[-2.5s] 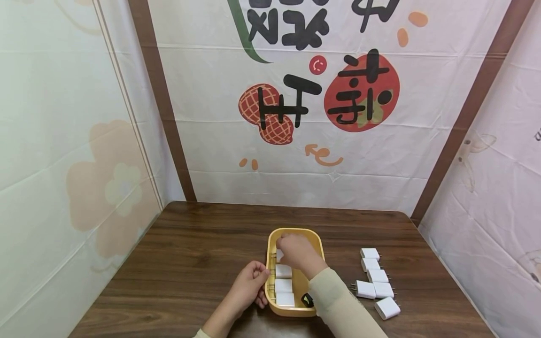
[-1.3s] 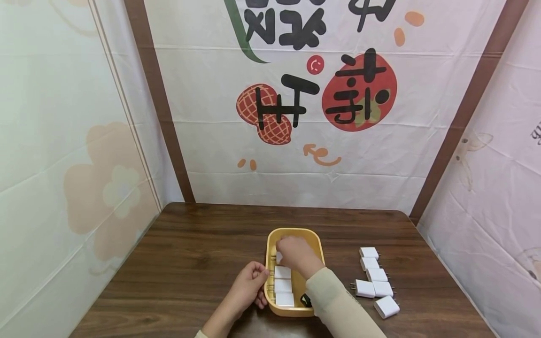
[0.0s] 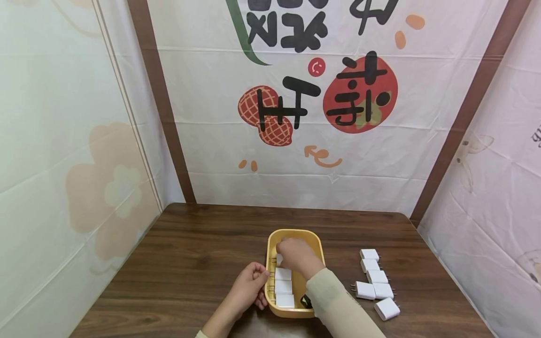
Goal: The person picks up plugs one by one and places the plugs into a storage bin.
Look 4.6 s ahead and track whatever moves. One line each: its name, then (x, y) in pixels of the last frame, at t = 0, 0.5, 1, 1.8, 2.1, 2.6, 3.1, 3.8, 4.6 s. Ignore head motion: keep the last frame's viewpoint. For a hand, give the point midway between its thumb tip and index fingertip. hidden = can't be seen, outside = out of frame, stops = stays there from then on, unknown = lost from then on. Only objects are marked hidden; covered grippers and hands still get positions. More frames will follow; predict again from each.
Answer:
right hand: (269, 260) (270, 260) (270, 258) (273, 252) (276, 250) (279, 251) (287, 254) (299, 262) (312, 266)

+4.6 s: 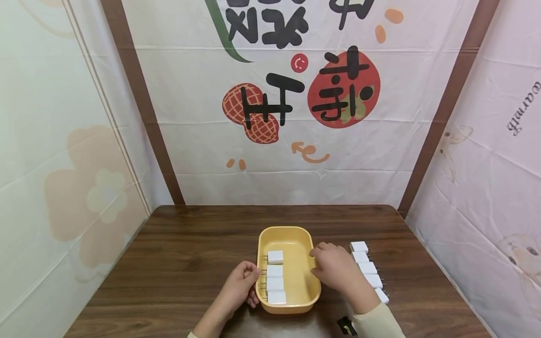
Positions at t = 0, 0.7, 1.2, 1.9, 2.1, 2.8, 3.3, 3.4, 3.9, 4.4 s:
white charger plug: (353, 282) (353, 282) (353, 282) (353, 282) (351, 281) (353, 281) (352, 281) (352, 280) (349, 275) (345, 270)
right hand: (301, 262) (313, 267) (326, 271) (338, 277) (341, 279) (346, 277) (345, 277) (345, 278) (343, 274) (338, 270)

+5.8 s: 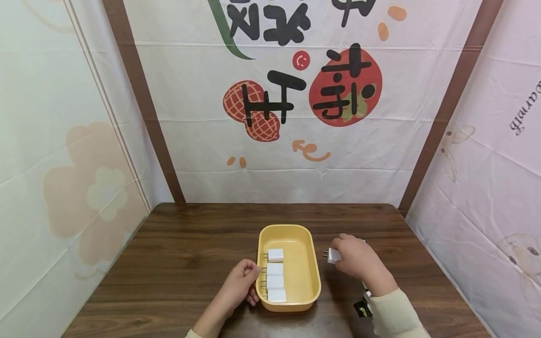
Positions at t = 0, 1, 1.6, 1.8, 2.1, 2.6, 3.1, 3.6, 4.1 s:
white charger plug: (335, 255) (324, 249) (314, 246) (311, 245) (307, 243) (301, 241) (297, 239) (293, 239) (289, 238)
right hand: (324, 255) (313, 250) (304, 246) (300, 245) (295, 244) (290, 241) (285, 239) (282, 240) (279, 239)

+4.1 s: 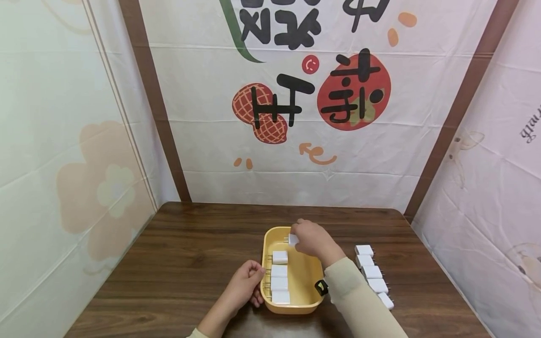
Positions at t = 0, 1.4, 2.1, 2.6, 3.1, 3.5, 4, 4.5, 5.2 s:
white charger plug: (294, 239) (285, 241) (281, 241) (279, 242) (280, 243) stops
right hand: (284, 240) (274, 241) (271, 241) (270, 242) (270, 241) (269, 243) (269, 246) (269, 246) (269, 241)

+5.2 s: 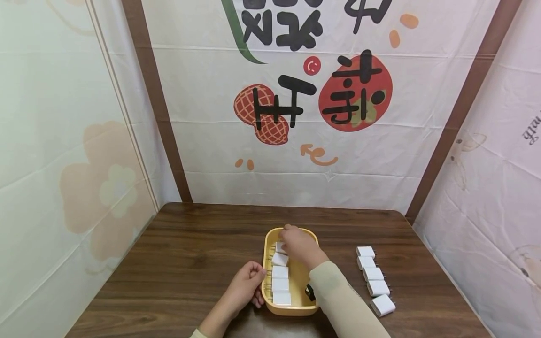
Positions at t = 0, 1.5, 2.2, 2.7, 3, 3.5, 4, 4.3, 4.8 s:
right hand: (270, 242) (274, 229) (298, 230) (310, 231) (314, 232) (328, 230) (338, 234) (341, 235) (347, 244)

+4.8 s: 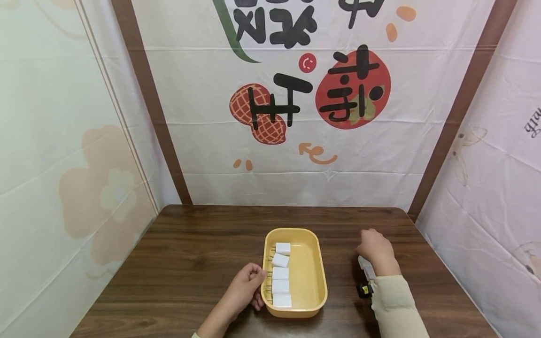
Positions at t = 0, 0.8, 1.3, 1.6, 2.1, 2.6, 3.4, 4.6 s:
white charger plug: hidden (361, 249) (359, 248) (359, 248) (359, 247) (358, 247) (352, 241) (330, 239)
right hand: (348, 244) (351, 248) (350, 247) (350, 247) (350, 248) (350, 248) (343, 245) (321, 242)

